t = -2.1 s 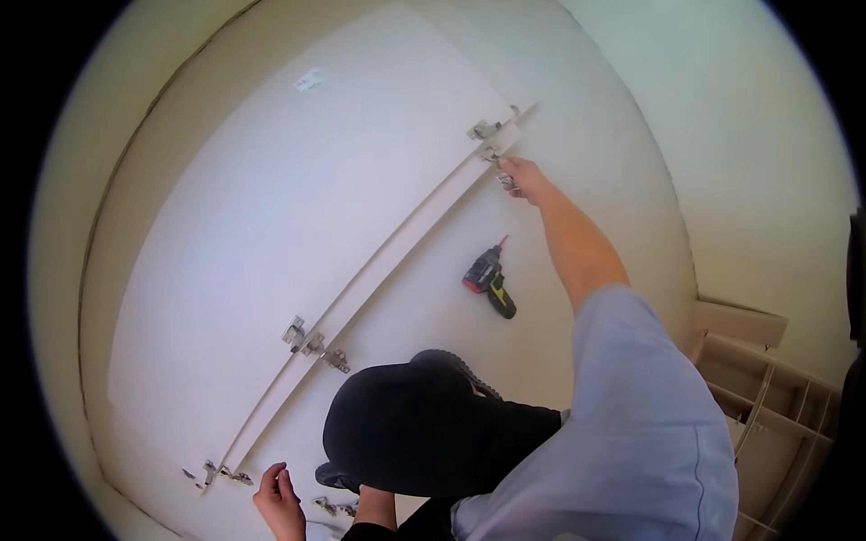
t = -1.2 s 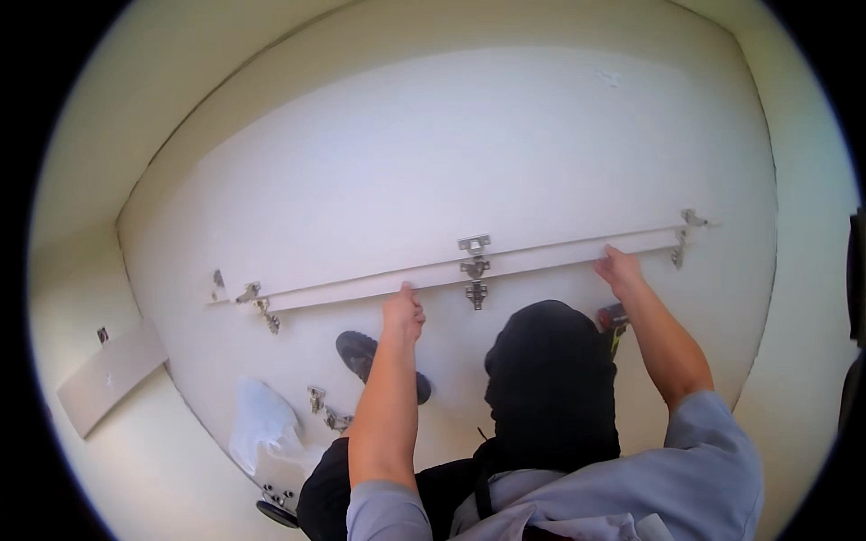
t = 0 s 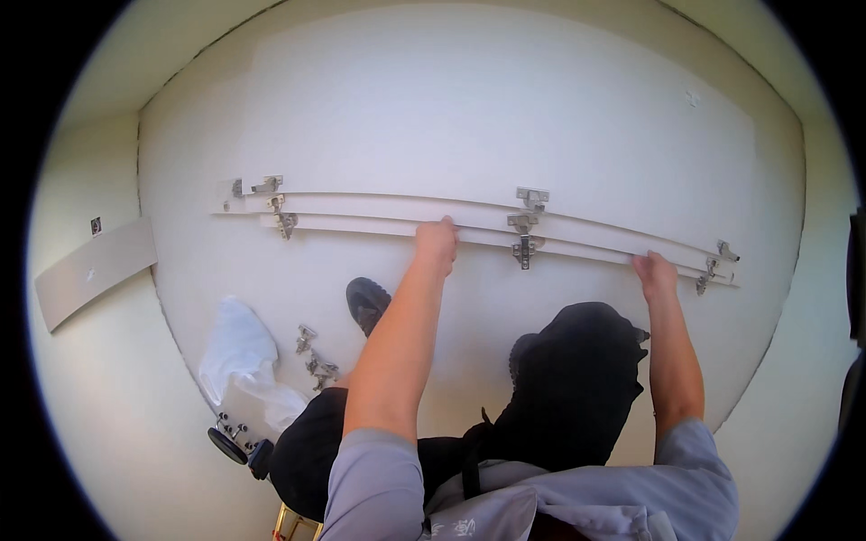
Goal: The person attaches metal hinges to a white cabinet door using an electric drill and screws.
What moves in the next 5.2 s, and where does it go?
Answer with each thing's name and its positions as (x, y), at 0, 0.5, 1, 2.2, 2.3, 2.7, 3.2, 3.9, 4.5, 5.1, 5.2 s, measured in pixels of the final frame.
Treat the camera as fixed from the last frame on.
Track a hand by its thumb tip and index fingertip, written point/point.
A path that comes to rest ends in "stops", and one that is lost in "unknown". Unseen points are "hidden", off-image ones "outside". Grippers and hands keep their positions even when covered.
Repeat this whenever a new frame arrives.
white cabinet door with sticker: (494, 108) (523, 98) (504, 93) stops
white cabinet door: (480, 216) (503, 208) (481, 198) stops
metal hinge: (705, 276) (705, 276) (705, 276) (705, 276) (705, 276) (705, 276) (705, 276) (706, 269) (707, 265) (717, 260) (718, 258)
metal hinge: (524, 238) (524, 238) (524, 238) (504, 229) (506, 228) (536, 226) stops
metal hinge: (283, 216) (283, 216) (283, 216) (266, 224) (268, 225) (283, 217) stops
left hand: (447, 214)/(456, 228) (458, 209)/(468, 221) (362, 246)/(361, 249) (288, 226)/(296, 236) (286, 224)/(294, 235) (289, 228)/(299, 237) (304, 237)/(314, 236) (342, 248)/(352, 248) (295, 300)/(302, 300) (315, 306)/(320, 306) (313, 311)/(317, 310)
right hand: (649, 249)/(645, 250) (659, 239)/(656, 240) (623, 240)/(626, 250) (514, 267)/(526, 256) (509, 271)/(522, 260) (527, 269)/(541, 275) (539, 236)/(531, 255) (686, 249)/(689, 264) (715, 268)/(703, 277) (726, 261)/(731, 277) (725, 261)/(731, 276)

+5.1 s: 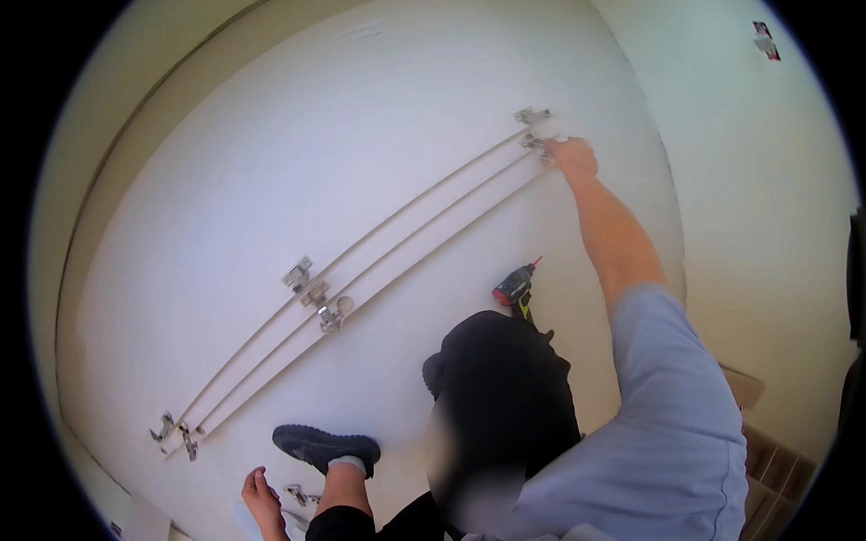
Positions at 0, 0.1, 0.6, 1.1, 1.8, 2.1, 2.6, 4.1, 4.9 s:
metal hinge: hidden hidden hidden hidden hidden hidden hidden (233, 437) (241, 454)
white plastic bag with blue print: (258, 536) (258, 536) (258, 536) outside (255, 538) (255, 507) (261, 491) (258, 515) (258, 515)
left hand: (259, 477)/(263, 474) (263, 482)/(265, 477) (281, 474)/(288, 471) (291, 529)/(292, 532) (263, 499)/(262, 494) (260, 490)/(259, 484) (267, 483)/(265, 483) (238, 447)/(234, 443) (249, 462)/(241, 459)
right hand: (544, 143)/(563, 149) (544, 142)/(562, 148) (558, 137)/(578, 146) (343, 205)/(364, 195) (267, 350)/(270, 331) (264, 370)/(265, 353) (279, 361)/(280, 342) (227, 439)/(225, 427) (197, 437)/(191, 422)

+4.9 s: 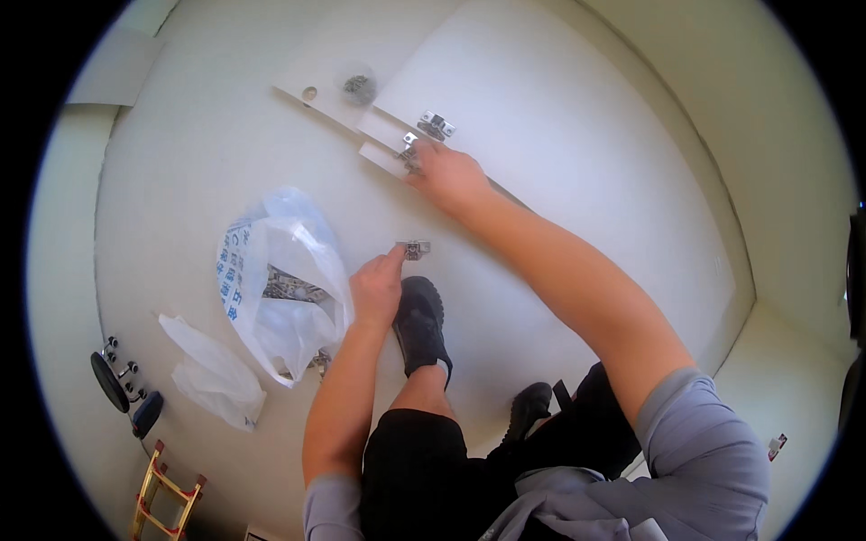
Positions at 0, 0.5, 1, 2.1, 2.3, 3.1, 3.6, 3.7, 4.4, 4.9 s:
metal hinge: (414, 250) (447, 259) (449, 279) (408, 192) stops
metal hinge: hidden hidden hidden hidden hidden hidden hidden hidden (295, 313) (541, 316)
left hand: (398, 260)/(403, 250) (420, 270)/(423, 267) (446, 287)/(444, 288) (391, 208)/(400, 218) (392, 208)/(400, 220) (403, 244)/(409, 251) (282, 279)/(288, 286) (291, 273)/(291, 284) (297, 317)/(301, 332) (505, 337)/(495, 332)
right hand: (415, 179)/(427, 166) (446, 239)/(446, 241) (445, 257)/(454, 257) (509, 245)/(512, 235) (505, 228)/(506, 193) (505, 226)/(506, 177) (510, 224)/(509, 185) (520, 233)/(523, 196) (497, 277)/(497, 250) (532, 310)/(525, 308)

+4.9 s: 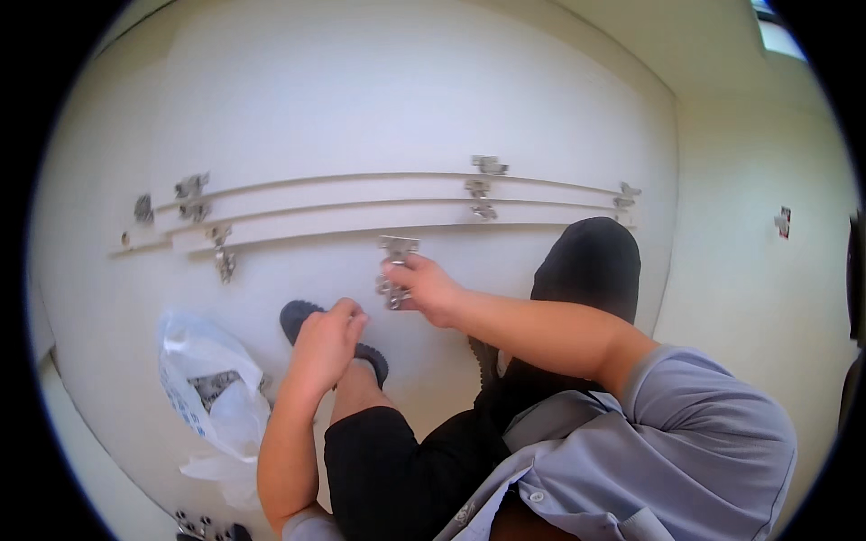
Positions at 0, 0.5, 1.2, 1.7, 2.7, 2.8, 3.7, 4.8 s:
metal hinge: (395, 269) (493, 233) stops
metal hinge: hidden hidden hidden hidden (432, 256) (456, 239) (648, 216) (611, 229)
left hand: (360, 318)/(353, 317) (379, 298)/(378, 305) (227, 385)/(226, 386) (241, 374)/(240, 377) (390, 270)/(401, 288) (426, 243)/(429, 272) (601, 198)/(584, 211) (460, 227)/(448, 241)
right hand: (388, 268)/(386, 268) (495, 225)/(483, 235) (500, 242)/(492, 258) (454, 254)/(453, 274) (445, 264)/(441, 246) (472, 249)/(470, 226) (636, 223)/(631, 220) (610, 236)/(605, 236)

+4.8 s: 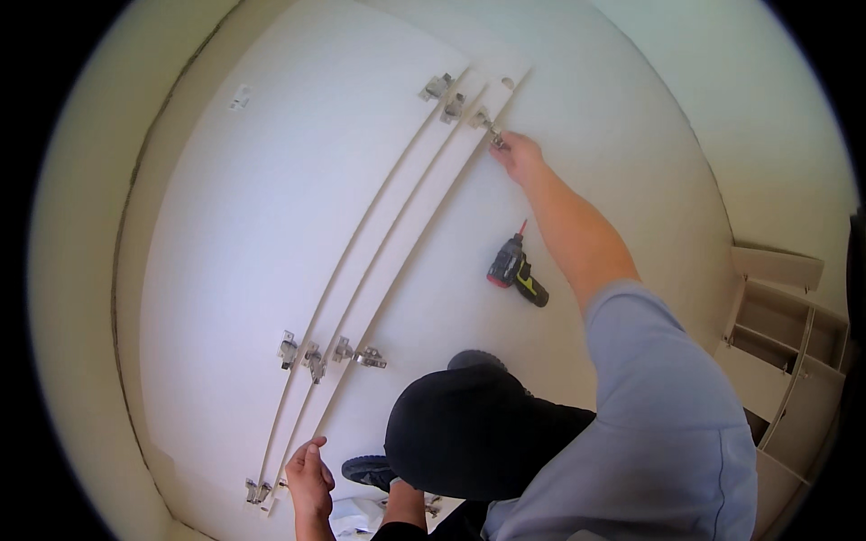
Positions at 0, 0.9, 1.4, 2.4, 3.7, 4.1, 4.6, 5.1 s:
white cabinet door with sticker: (271, 203) (271, 203) (271, 203) (280, 268) (269, 290) (264, 294) (264, 302) (259, 313)
white cabinet door: (338, 293) (338, 293) (338, 293) (338, 293) (292, 423) stops
white cabinet door: (365, 304) (365, 304) (365, 304) (306, 434) (307, 432) (307, 432) (307, 432) (297, 448)
metal hinge: (490, 128) (459, 171) (432, 212) (432, 212) (432, 212) (432, 212) (432, 212) hidden
left hand: (312, 448)/(324, 446) (294, 490)/(298, 485) (284, 482)/(285, 475) (313, 433)/(321, 439) (272, 486)/(271, 480) (276, 486)/(275, 480) (277, 485)/(278, 481) (265, 486)/(265, 479)
right hand: (498, 132)/(498, 134) (303, 277)/(284, 269) (288, 283)/(268, 268) (187, 262)/(164, 229) (185, 250)/(163, 221) (188, 245)/(166, 219) (189, 239)/(168, 214) (182, 248)/(170, 214)

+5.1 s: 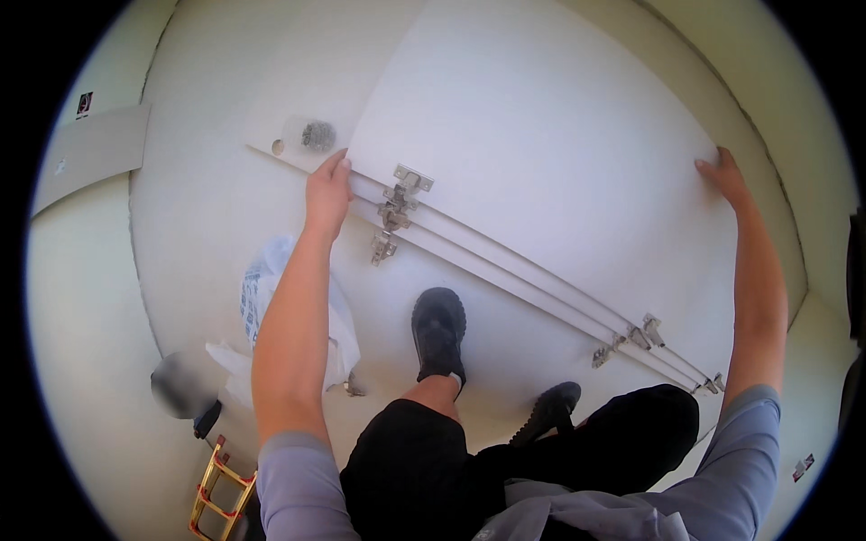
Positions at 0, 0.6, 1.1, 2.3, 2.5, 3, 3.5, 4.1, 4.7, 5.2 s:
white cabinet door: (532, 272) (517, 263) (518, 262) (352, 180) stops
white cabinet door: (521, 291) (505, 279) (505, 276) (512, 302) stops
metal hinge: (386, 238) (386, 238) (386, 238) (383, 208) (379, 212) (388, 207) (380, 219) (379, 224) (419, 245) (464, 269)
left hand: (348, 161)/(349, 154) (345, 156)/(349, 152) (341, 155)/(342, 150) (379, 224)/(375, 204) (379, 209)/(368, 192) (388, 199)/(377, 192) (378, 234)/(367, 222) (382, 250)/(371, 224) (416, 185)/(417, 158) (583, 301)/(603, 283)
right hand: (698, 158)/(714, 143) (701, 136)/(710, 141) (699, 138)/(713, 139) (670, 204)/(686, 175) (621, 208)/(625, 178) (435, 206)/(416, 178) (430, 226)/(409, 193) (433, 222)/(408, 194) (674, 287)/(674, 268) (622, 350)/(609, 352)

